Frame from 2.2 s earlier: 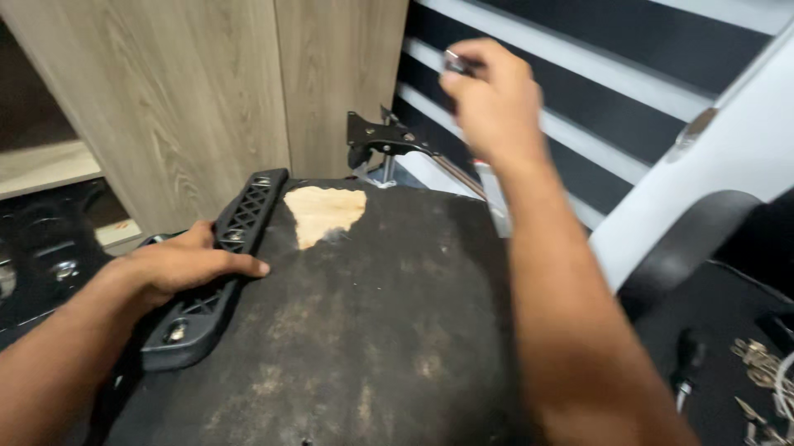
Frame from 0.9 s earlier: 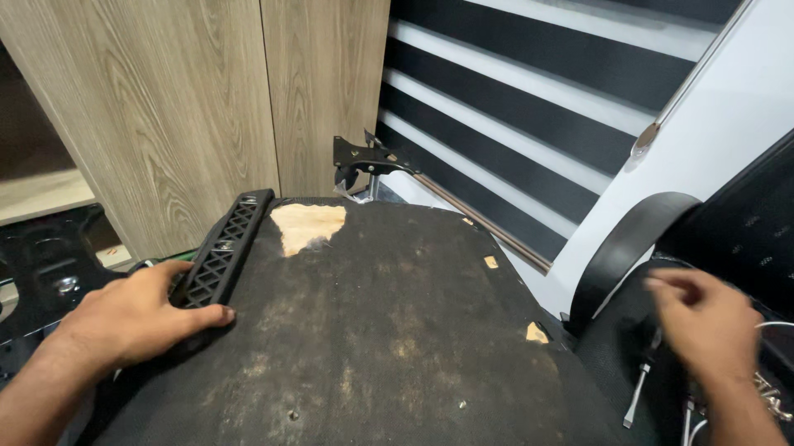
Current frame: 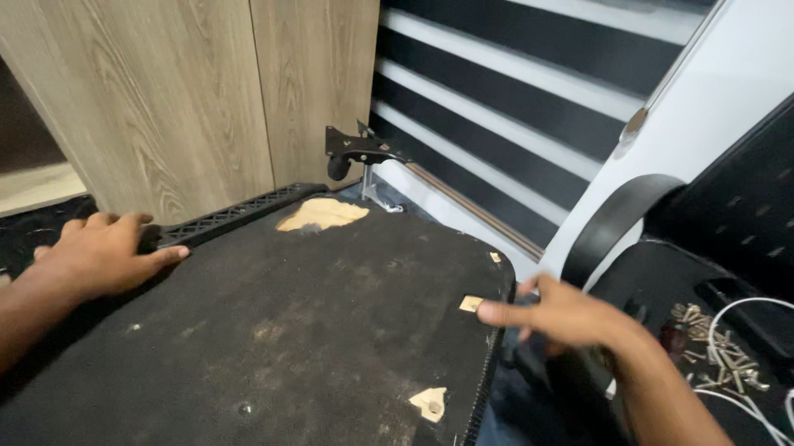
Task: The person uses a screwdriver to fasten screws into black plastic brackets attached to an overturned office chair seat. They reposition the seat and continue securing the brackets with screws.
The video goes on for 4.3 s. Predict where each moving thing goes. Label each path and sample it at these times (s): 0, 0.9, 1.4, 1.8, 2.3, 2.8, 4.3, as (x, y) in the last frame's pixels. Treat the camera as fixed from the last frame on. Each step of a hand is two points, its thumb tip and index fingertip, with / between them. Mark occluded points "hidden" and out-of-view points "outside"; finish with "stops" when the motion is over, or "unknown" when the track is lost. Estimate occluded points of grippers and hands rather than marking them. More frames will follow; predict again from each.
black office chair seat: (273, 334) (271, 331) (273, 328) (268, 333) (245, 336) (238, 333) (384, 316)
black plastic armrest bracket: (223, 221) (291, 210) (361, 207) (366, 220) (383, 226) (433, 244) (485, 338)
left hand: (185, 256)/(139, 219) (90, 318)/(32, 318) (172, 265)/(144, 244) (262, 302)/(247, 265) (116, 403)/(65, 369) (68, 295)/(26, 301) (502, 424)/(527, 349)
right hand: (492, 312)/(532, 299) (482, 263)/(515, 270) (478, 401)/(552, 438) (449, 314)/(506, 310) (411, 245)/(436, 233) (457, 272)/(500, 260) outside/(537, 382)

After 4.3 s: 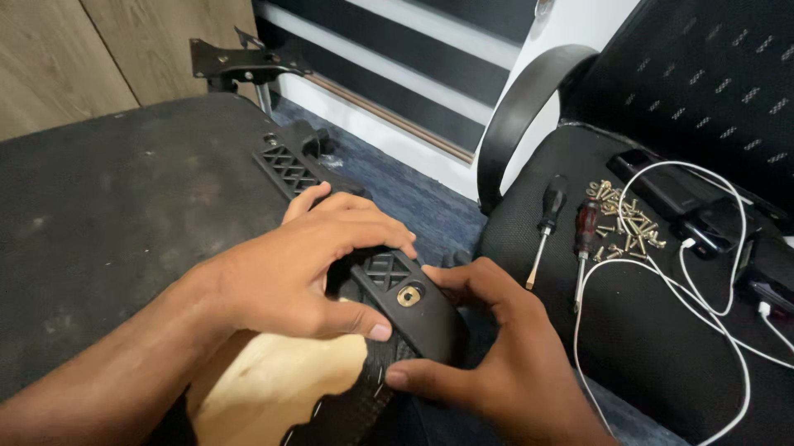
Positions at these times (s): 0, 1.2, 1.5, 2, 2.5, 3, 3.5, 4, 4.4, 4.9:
black plastic armrest bracket: (360, 254) (392, 260) (402, 276) (393, 274) (378, 271) (369, 252) (356, 248) (355, 249) (358, 243) (354, 242)
red and black screwdriver: (583, 248) (583, 248) (583, 248) (583, 248) (583, 248) (583, 248) (583, 248) (583, 248) (583, 247) (624, 203)
brass screw: hidden hidden hidden hidden (611, 230) (580, 183) (420, 283) (424, 290) stops
left hand: (384, 343)/(410, 256) (415, 353)/(438, 268) (420, 363)/(444, 278) (419, 354)/(443, 268) (409, 340)/(428, 255) (440, 357)/(444, 264) (406, 291)/(419, 277) (423, 310)/(421, 275) (421, 294)/(427, 284) (417, 293)/(410, 273)
right hand: (398, 378)/(426, 289) (615, 234)/(615, 227) (638, 232)/(636, 226) (630, 239)/(621, 229) (618, 228)/(630, 225) (590, 184)/(577, 168) (430, 283)/(426, 270) (509, 225)/(493, 212) (566, 224)/(594, 195) (626, 166)/(671, 138)

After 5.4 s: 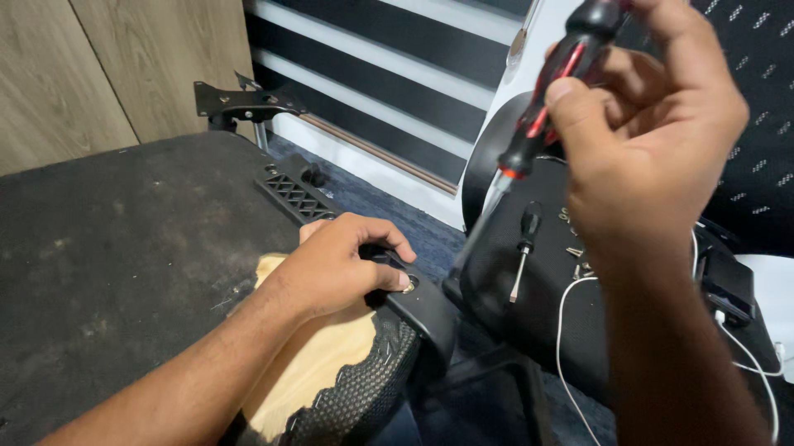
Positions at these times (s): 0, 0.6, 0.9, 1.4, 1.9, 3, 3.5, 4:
red and black screwdriver: (527, 142) (441, 186) (441, 190) (453, 183) (446, 178) (431, 196) (441, 192) (442, 198)
brass screw: (408, 285) (399, 294) (400, 294) (401, 286) (409, 288) (401, 299) (409, 297) (408, 299)
left hand: (406, 287)/(406, 261) (394, 285)/(403, 281) (396, 287)/(404, 283) (400, 271)/(422, 254) (422, 279)/(430, 267) (419, 282)/(428, 264) (420, 277)/(428, 262) (424, 284)/(438, 261)
right hand: (564, 86)/(604, 12) (454, 158)/(499, 69) (428, 166)/(483, 80) (439, 143)/(499, 70) (452, 143)/(487, 68) (449, 170)/(471, 73) (418, 166)/(466, 82) (424, 172)/(466, 87)

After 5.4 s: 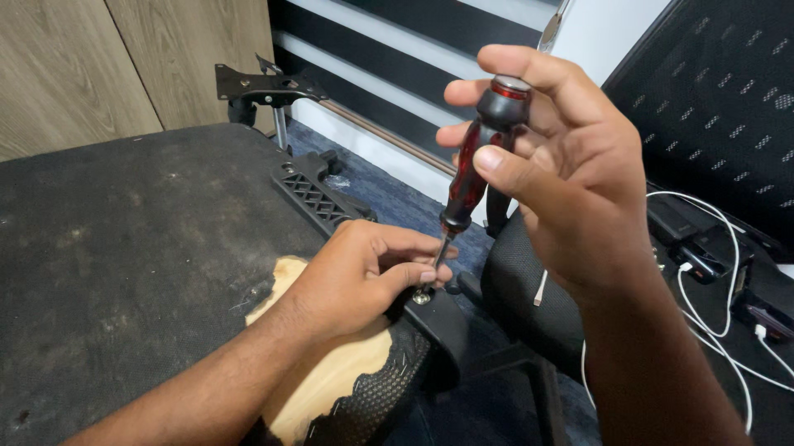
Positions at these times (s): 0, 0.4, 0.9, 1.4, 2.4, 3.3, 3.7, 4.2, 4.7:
black plastic armrest bracket: (362, 247) (362, 247) (362, 247) (362, 247) (362, 247) (356, 231) stops
red and black screwdriver: (466, 188) (479, 185) (458, 168) (468, 167) (477, 169) (575, 146) (598, 238) (598, 244) (597, 250)
black flathead screwdriver: (546, 273) (546, 273) (546, 273) (546, 273) (546, 273) (546, 273) (546, 273) (561, 244) (578, 210)
brass screw: (422, 296) (420, 289) (408, 279) (411, 278) (413, 278) hidden hidden (415, 277) (415, 277)
left hand: (435, 271)/(451, 253) (429, 272)/(452, 253) (410, 256)/(433, 242) (416, 256)/(437, 243) (416, 259)/(439, 242) (420, 276)/(414, 267) (410, 279)/(412, 278) (404, 277)/(418, 269) (391, 273)/(417, 263)
right hand: (489, 161)/(494, 59) (456, 143)/(508, 69) (437, 130)/(462, 53) (449, 117)/(486, 49) (464, 122)/(501, 46) (606, 112)/(667, 84) (590, 207)/(620, 196) (556, 206)/(587, 197) (578, 183)/(607, 164)

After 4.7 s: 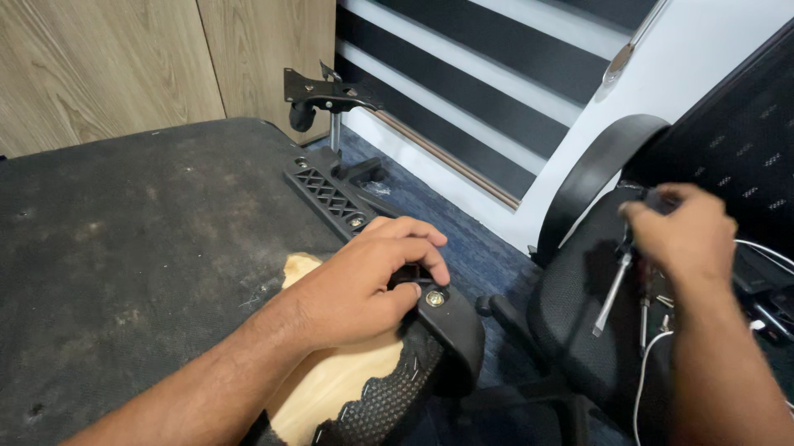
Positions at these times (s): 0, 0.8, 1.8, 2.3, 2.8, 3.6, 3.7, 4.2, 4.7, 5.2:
black flathead screwdriver: (627, 254) hidden (532, 187) (529, 184) (513, 180) (507, 177) (509, 179) (497, 175) (516, 179) (499, 176)
left hand: (412, 292)/(441, 285) (429, 291)/(445, 289) (436, 294)/(440, 296) (438, 286)/(450, 281) (450, 281)/(457, 263) (453, 282)/(471, 260) (452, 281)/(473, 259) (449, 276)/(463, 261) (450, 288)/(457, 274) (444, 276)/(471, 255)
right hand: (630, 214)/(666, 197) (556, 130)/(639, 49) (501, 131)/(581, 24) (521, 132)/(567, 23) (505, 128)/(553, 28) (496, 106)/(544, 38) (478, 122)/(553, 51) (505, 108)/(548, 22) (486, 96)/(567, 47) (496, 121)/(508, 22)

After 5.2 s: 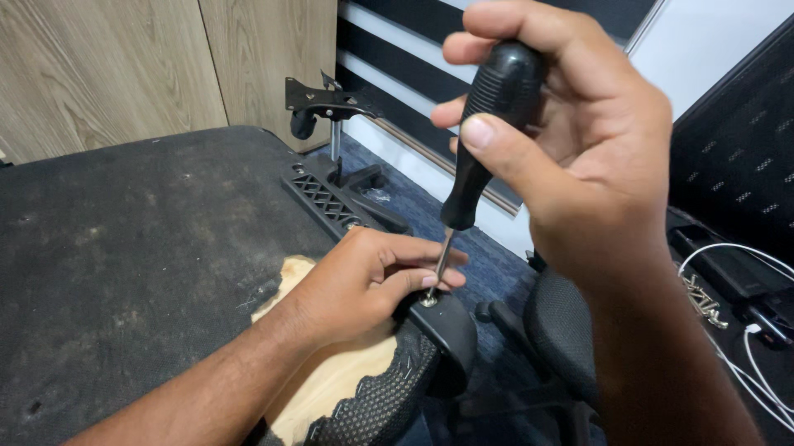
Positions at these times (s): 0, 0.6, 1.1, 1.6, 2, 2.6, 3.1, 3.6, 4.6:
black flathead screwdriver: (471, 176) (462, 174) (440, 169) (450, 165) (474, 162) (470, 164) (466, 175) (479, 174) (454, 175)
left hand: (438, 277)/(464, 257) (436, 277)/(457, 263) (432, 277)/(443, 259) (429, 275)/(440, 257) (429, 275)/(448, 254) (430, 277)/(446, 258) (437, 280)/(441, 263) (446, 274)/(454, 251) (436, 269)/(462, 244)
right hand: (479, 126)/(488, 34) (458, 119)/(488, 25) (432, 135)/(470, 38) (443, 126)/(478, 38) (451, 117)/(530, 27) (478, 123)/(500, 13) (496, 134)/(490, 46) (506, 118)/(513, 33) (481, 142)/(502, 16)

